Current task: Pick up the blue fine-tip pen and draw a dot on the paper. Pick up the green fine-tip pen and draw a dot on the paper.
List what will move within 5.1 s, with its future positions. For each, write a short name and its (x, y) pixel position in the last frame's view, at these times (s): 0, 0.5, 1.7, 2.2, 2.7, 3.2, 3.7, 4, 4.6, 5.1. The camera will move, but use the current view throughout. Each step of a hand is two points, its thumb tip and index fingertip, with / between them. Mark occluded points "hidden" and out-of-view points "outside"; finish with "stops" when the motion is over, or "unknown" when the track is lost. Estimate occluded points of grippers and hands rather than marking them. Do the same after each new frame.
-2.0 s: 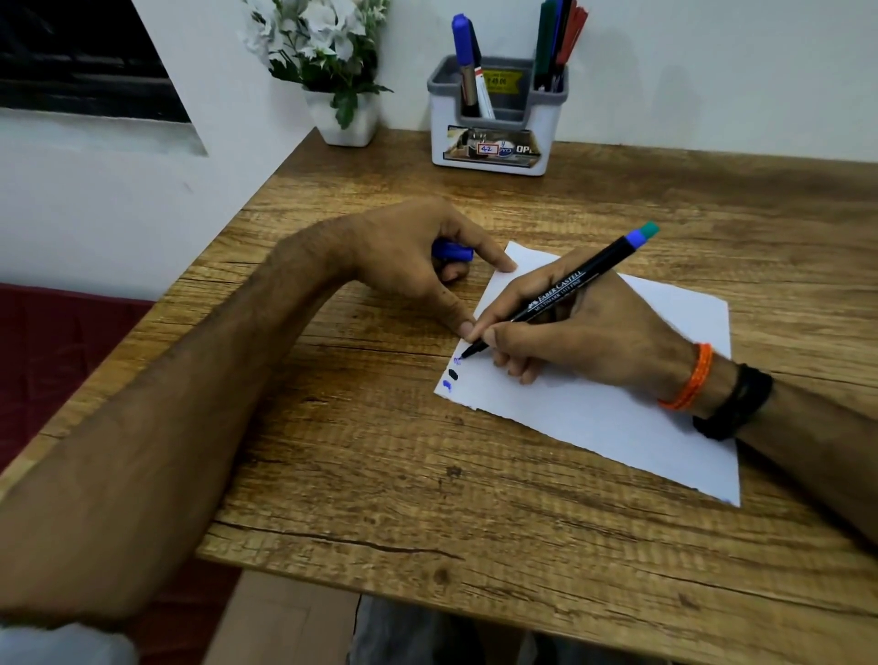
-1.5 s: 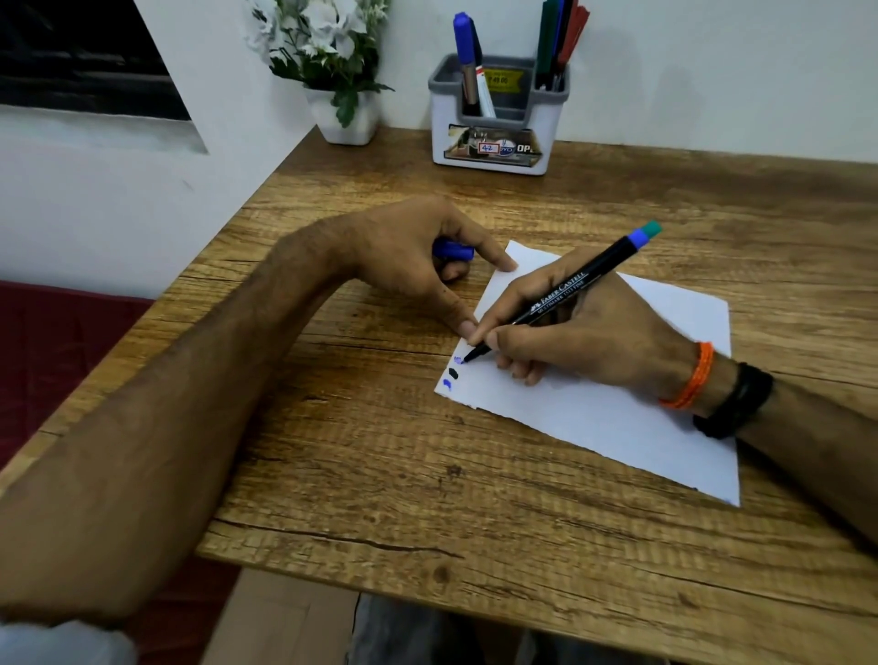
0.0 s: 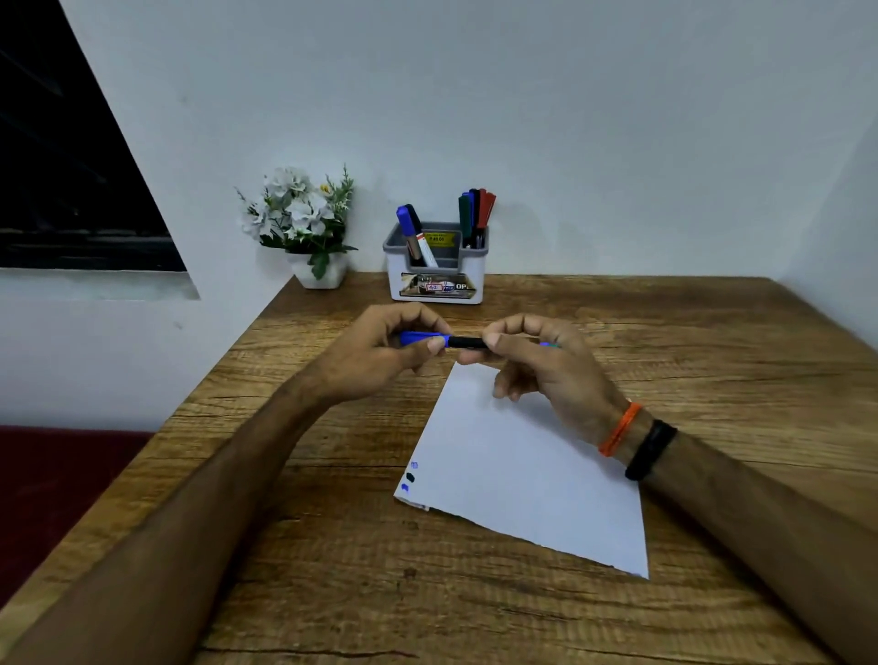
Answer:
blue fine-tip pen: (480, 343) (477, 340) (439, 285) (388, 179) (389, 230) stops
blue pen cap: (424, 339) (421, 334) (439, 237) (385, 137) (385, 208) stops
green fine-tip pen: (465, 234) (465, 234) (465, 234) (465, 234) (465, 234) (465, 234) (465, 234) (476, 228) (471, 298) (456, 339)
green pen cap: (465, 214) (465, 214) (465, 214) (465, 214) (465, 214) (465, 214) (465, 214) (475, 211) (431, 268) (418, 330)
left hand: (440, 342)/(448, 337) (444, 330)/(448, 336) (427, 293)/(408, 282) (407, 334)/(386, 318) (408, 334)/(386, 318) (408, 334)/(386, 315) (407, 335)/(388, 318) (408, 335)/(389, 318) (411, 328)/(389, 322) (411, 320)/(415, 315)
right hand: (489, 334)/(484, 338) (487, 334)/(488, 339) (430, 307)/(431, 188) (379, 200)/(382, 95) (387, 188)/(376, 181) (426, 192)/(423, 179) (466, 215)/(485, 202) (458, 219)/(481, 218) (430, 269)/(433, 282) (438, 356)/(443, 328)

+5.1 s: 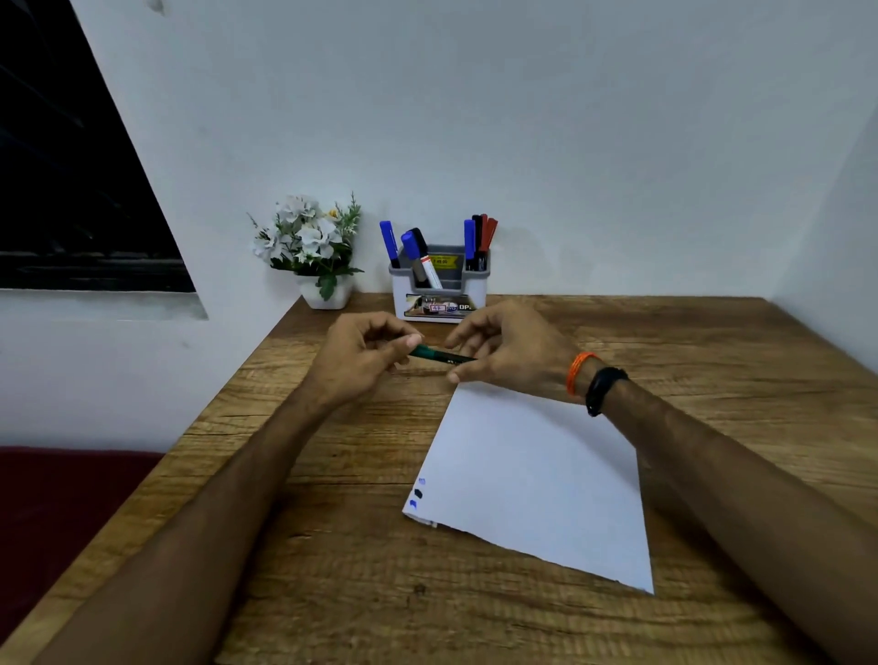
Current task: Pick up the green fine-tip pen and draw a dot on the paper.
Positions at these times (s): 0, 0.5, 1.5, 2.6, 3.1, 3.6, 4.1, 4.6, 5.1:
green fine-tip pen: (460, 359) (460, 332) (460, 344) (489, 422) stops
green pen cap: (423, 351) (413, 357) (405, 367) (403, 391) hidden hidden hidden hidden hidden
left hand: (416, 342)/(420, 337) (443, 355)/(441, 366) (457, 349)/(454, 366) (440, 430)/(465, 392) (461, 390)/(454, 369) stops
right hand: (443, 377)/(448, 349) (445, 325)/(449, 340) (443, 339)/(463, 352) (443, 450)/(434, 452) (445, 448)/(443, 454) stops

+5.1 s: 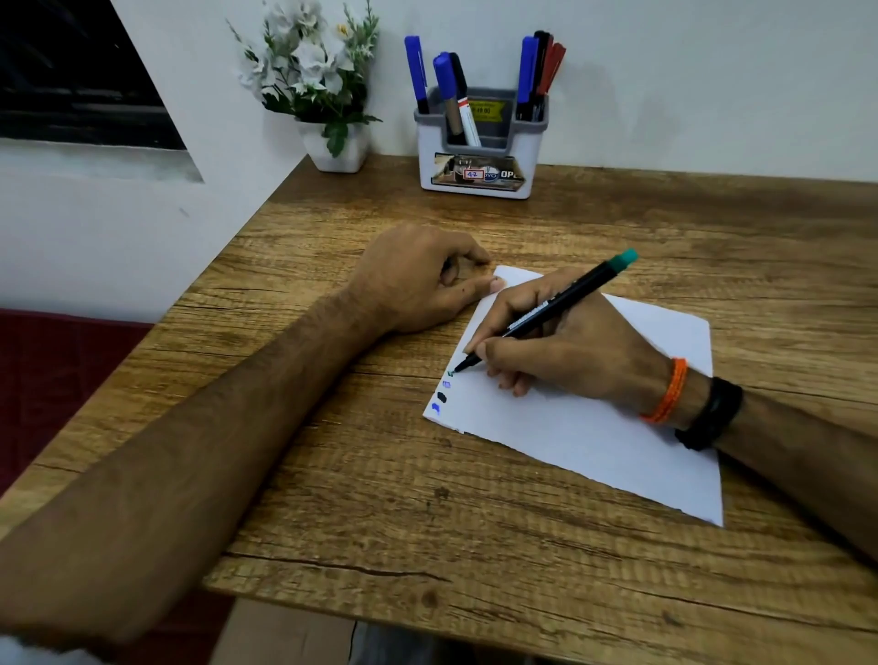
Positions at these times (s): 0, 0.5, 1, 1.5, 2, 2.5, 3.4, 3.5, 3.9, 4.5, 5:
green fine-tip pen: (545, 311) (546, 313) (586, 240) (582, 224) (573, 221) (519, 231) (514, 237) (508, 224) (507, 209) (501, 101) outside
green pen cap: hidden hidden (440, 254) (450, 225) (458, 229) (452, 214) (474, 214) (458, 186) (501, 139) (509, 31) outside
left hand: (505, 270)/(494, 248) (504, 272)/(494, 248) (479, 265)/(485, 242) (461, 236)/(473, 220) (477, 233)/(499, 219) (486, 216)/(484, 207) (480, 140)/(478, 189) (493, 148)/(475, 154) (538, 158)/(466, 92) (451, 190)/(417, 186) (462, 213)/(441, 188)
right hand: (479, 346)/(476, 353) (480, 348)/(475, 353) (499, 254)/(515, 250) (573, 210)/(529, 209) (565, 206)/(561, 210) (547, 218)/(531, 219) (520, 225)/(522, 255) (512, 223)/(520, 234) (492, 229)/(505, 46) (480, 121)/outside outside

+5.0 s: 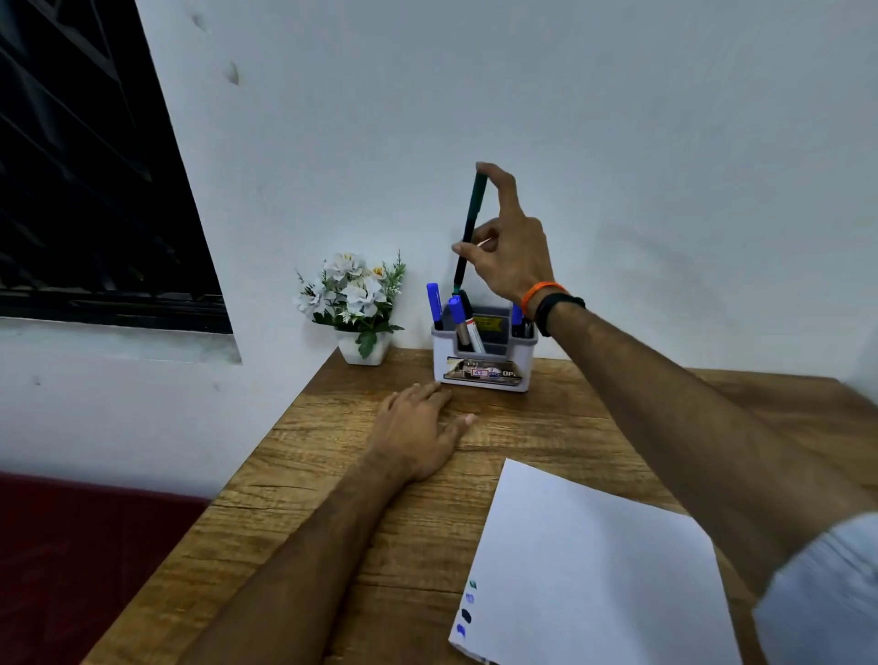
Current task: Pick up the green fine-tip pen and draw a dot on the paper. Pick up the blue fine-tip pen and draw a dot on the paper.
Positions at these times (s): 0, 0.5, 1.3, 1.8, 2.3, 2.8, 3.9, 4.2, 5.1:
green fine-tip pen: (469, 232) (445, 317) stops
green pen cap: (477, 195) (443, 298) stops
blue fine-tip pen: (517, 324) (517, 324) (517, 324) (527, 301) (523, 393) (516, 430) (550, 425) (548, 420) (556, 504)
blue pen cap: (517, 313) (517, 313) (517, 313) (534, 273) (525, 343) (482, 405) (497, 440) (490, 438) (467, 447)
left hand: (470, 413)/(451, 386) (469, 413)/(450, 387) (492, 418)/(481, 392) (492, 420)/(481, 397) (475, 383)/(479, 381) (499, 408)/(491, 393) (529, 430)/(533, 441) (540, 434)/(538, 435) (512, 474)/(499, 445)
right hand: (457, 249)/(483, 165) (446, 272)/(447, 269) (523, 316)/(533, 302) (523, 291)/(534, 290) (519, 365)/(510, 365) (506, 443)/(516, 425) (525, 411)/(541, 443) (528, 408)/(548, 429) (504, 521)/(491, 527)

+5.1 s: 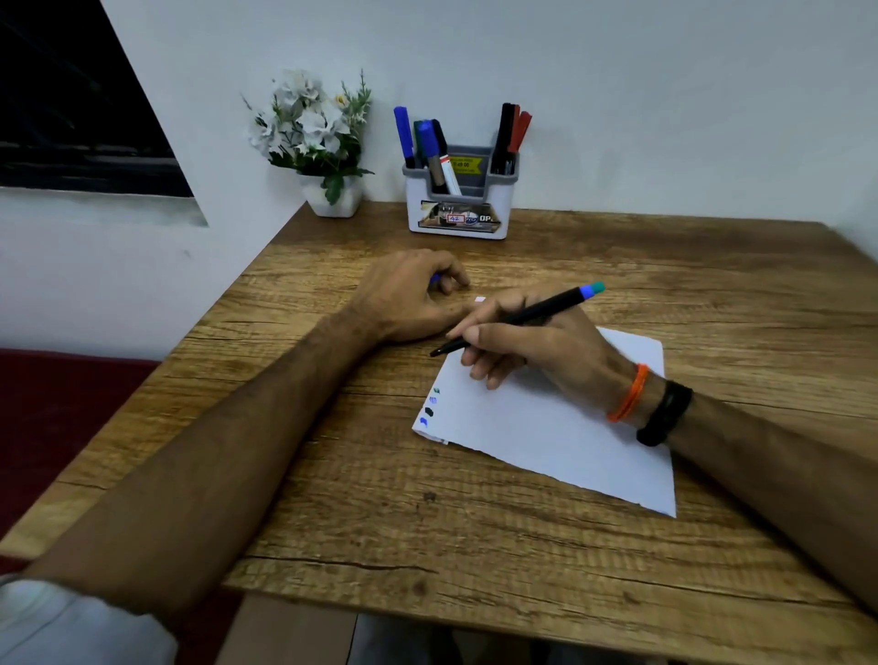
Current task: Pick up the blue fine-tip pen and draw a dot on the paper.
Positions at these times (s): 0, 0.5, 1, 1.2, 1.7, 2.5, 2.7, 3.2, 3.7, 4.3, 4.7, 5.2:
blue fine-tip pen: (519, 318) (523, 333) (519, 336) (519, 335) (516, 336) (516, 336) (518, 334) (521, 334) (520, 334) (521, 333) (548, 289) (570, 259)
blue pen cap: (436, 278) (435, 279) (434, 280) (433, 280) (432, 280) (434, 281) (434, 281) (434, 281) (435, 281) (433, 282) (428, 273) (453, 253)
left hand: (479, 299)/(471, 281) (482, 300)/(470, 280) (482, 301)/(469, 279) (482, 300)/(469, 280) (481, 300)/(468, 279) (482, 302)/(469, 280) (481, 301)/(470, 279) (481, 302)/(470, 280) (483, 302)/(471, 280) (480, 302)/(469, 280) (471, 280)/(458, 264) (462, 265)/(480, 243)
right hand: (467, 334)/(455, 339) (470, 354)/(461, 360) (463, 358)/(460, 365) (465, 357)/(460, 364) (460, 358)/(458, 365) (461, 359)/(459, 366) (463, 358)/(460, 365) (467, 360)/(465, 369) (466, 359)/(464, 368) (465, 358)/(463, 367) (485, 295)/(489, 296) (548, 244)/(517, 247)

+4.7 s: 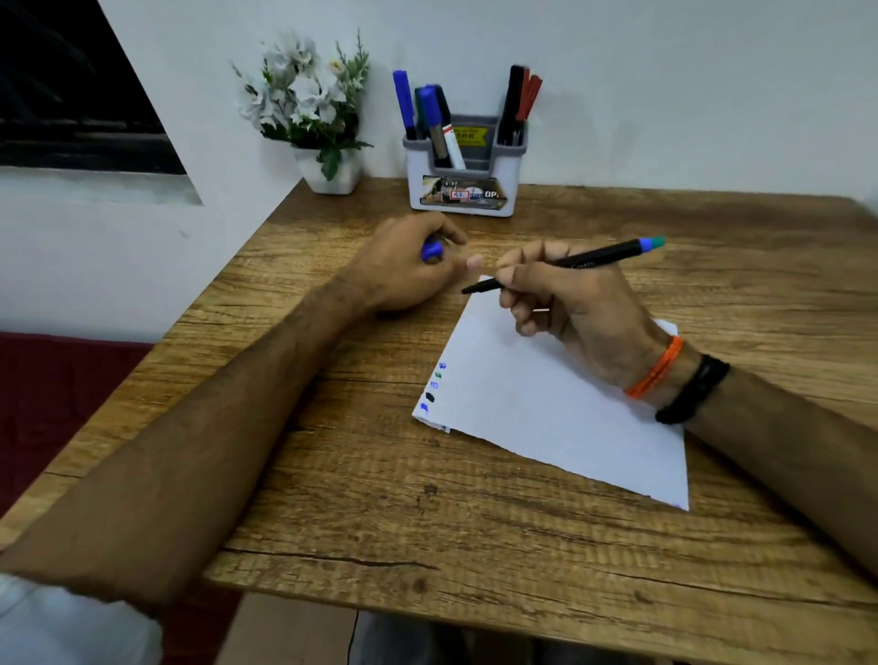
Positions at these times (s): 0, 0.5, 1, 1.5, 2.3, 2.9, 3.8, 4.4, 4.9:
blue fine-tip pen: (564, 266) (584, 235) (583, 236) (549, 237) (517, 237) (504, 220) (446, 52) (418, 96) (423, 114)
blue pen cap: (432, 250) (459, 229) (466, 230) (469, 232) (468, 220) (491, 152) outside (411, 53) (416, 81)
left hand: (479, 258)/(465, 240) (469, 241)/(489, 217) (483, 234)/(487, 221) (489, 232)/(495, 221) (479, 198)/(488, 220) (515, 171)/(459, 126) (461, 243)/(433, 225) stops
right hand: (495, 273)/(499, 274) (563, 217)/(529, 220) (572, 222)/(540, 225) (547, 216)/(540, 228) (536, 227)/(536, 243) (502, 249)/(530, 98) (435, 84)/outside (417, 52)/outside (484, 51)/(485, 32)

